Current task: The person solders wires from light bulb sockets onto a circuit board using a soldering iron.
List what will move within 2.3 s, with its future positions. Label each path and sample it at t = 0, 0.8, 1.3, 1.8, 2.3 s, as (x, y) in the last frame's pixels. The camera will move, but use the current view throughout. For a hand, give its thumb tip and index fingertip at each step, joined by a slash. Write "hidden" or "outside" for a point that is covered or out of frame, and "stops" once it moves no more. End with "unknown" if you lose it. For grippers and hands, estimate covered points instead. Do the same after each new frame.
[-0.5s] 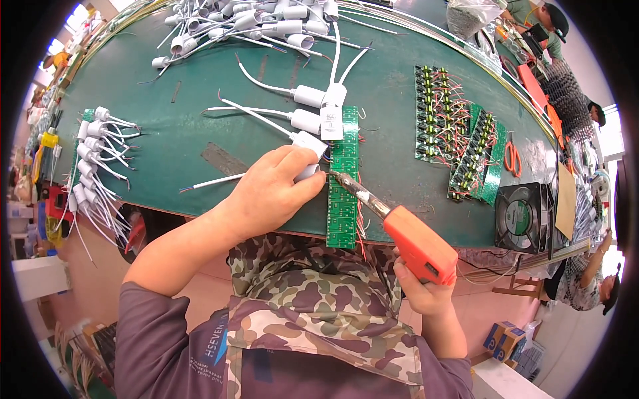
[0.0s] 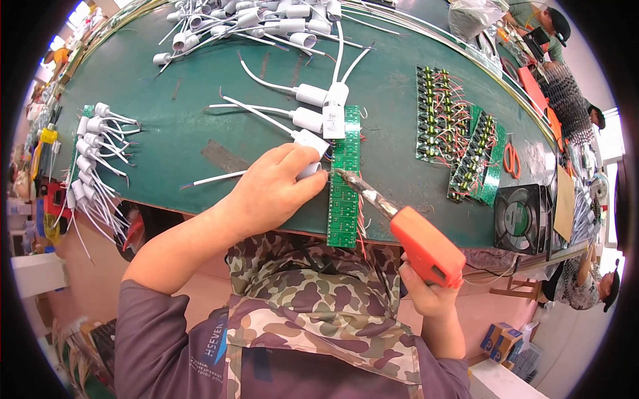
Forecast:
right hand: (398, 273)/(412, 243) (396, 269)/(415, 236) (404, 273)/(422, 244) (404, 271)/(423, 238) (401, 272)/(421, 239)

